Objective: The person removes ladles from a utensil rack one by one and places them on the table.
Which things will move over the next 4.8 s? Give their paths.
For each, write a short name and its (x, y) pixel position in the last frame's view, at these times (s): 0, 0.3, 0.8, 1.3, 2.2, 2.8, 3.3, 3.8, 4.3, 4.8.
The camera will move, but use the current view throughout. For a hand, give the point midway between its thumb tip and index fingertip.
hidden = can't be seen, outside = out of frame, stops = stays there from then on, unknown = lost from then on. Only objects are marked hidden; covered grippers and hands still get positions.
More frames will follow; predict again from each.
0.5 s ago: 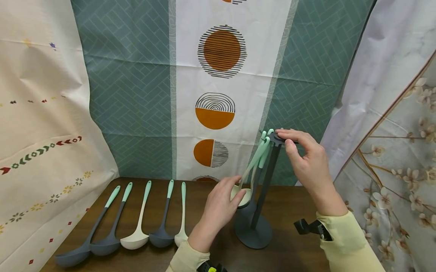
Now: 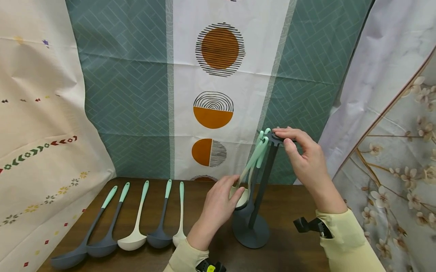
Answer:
cream ladle with mint handle: (247, 171) (246, 172) (246, 174) (248, 177) (248, 177) (246, 177) (242, 176) (237, 175) (236, 177) (226, 181)
dark gray utensil rack: (262, 187) (260, 187) (261, 187) (263, 187) (263, 188) (266, 187) (270, 187) (273, 186) stops
left hand: (240, 184) (240, 185) (240, 189) (242, 191) (242, 191) (240, 190) (238, 189) (235, 188) (235, 190) (225, 191)
right hand: (279, 137) (279, 137) (280, 136) (282, 135) (278, 139) (282, 137) (292, 136) (297, 134) (301, 135) (302, 135)

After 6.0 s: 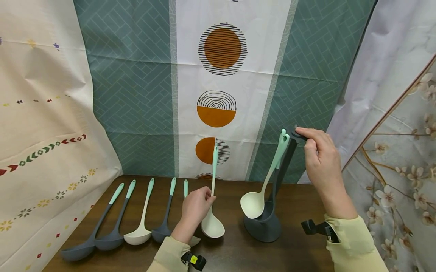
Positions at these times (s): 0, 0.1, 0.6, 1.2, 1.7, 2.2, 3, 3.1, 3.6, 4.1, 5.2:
cream ladle with mint handle: (213, 190) (213, 191) (212, 197) (206, 200) (204, 202) (202, 204) (200, 207) (200, 207) (199, 208) (199, 210) (200, 215)
left hand: (212, 199) (211, 200) (209, 205) (206, 208) (203, 210) (201, 211) (200, 214) (200, 214) (198, 214) (198, 215) (199, 204)

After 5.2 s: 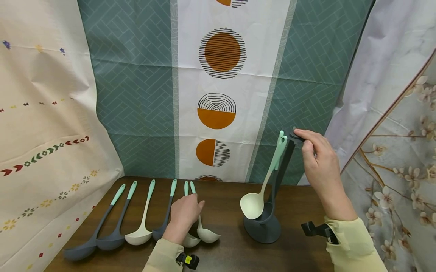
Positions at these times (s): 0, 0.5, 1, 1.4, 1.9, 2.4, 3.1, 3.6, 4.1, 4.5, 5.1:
left hand: (199, 205) (212, 196) (234, 190) (247, 187) (257, 188) (261, 189) (265, 190) (266, 193) (265, 194) stops

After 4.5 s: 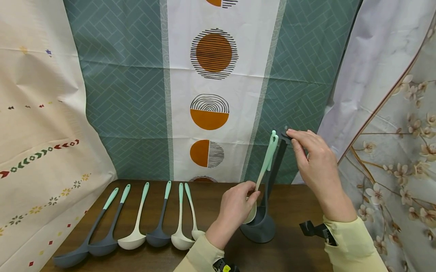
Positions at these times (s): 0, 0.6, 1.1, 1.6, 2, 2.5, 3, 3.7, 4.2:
cream ladle with mint handle: (259, 180) (257, 179) (253, 178) (245, 179) (238, 179) (230, 181) (226, 183) (221, 189) (219, 192)
left hand: (257, 194) (256, 193) (252, 192) (245, 193) (239, 194) (232, 194) (227, 195) (221, 199) (219, 203)

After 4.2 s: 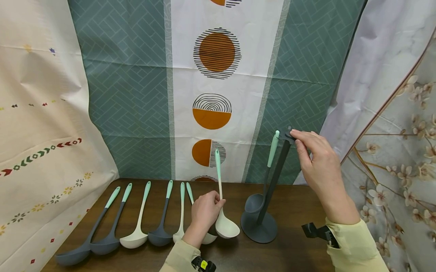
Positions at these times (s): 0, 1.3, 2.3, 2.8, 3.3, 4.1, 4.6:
cream ladle with mint handle: (221, 192) (214, 199) (210, 204) (210, 205) (210, 209) stops
left hand: (220, 203) (214, 209) (210, 214) (210, 216) (209, 217) (210, 216) (218, 202)

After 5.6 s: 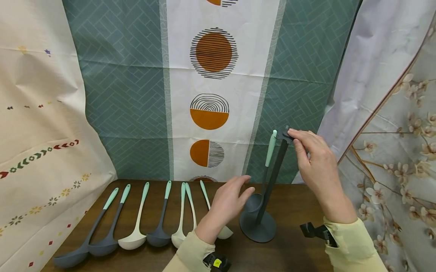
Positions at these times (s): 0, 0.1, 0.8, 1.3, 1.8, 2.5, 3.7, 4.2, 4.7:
dark gray ladle with mint handle: (266, 173) (266, 173) (266, 173) (266, 173) (266, 173) (265, 174) (262, 171) (259, 172) (253, 176)
left hand: (250, 184) (253, 183) (260, 180) (262, 183) (264, 186) (263, 188) (262, 189) (259, 190) (254, 193)

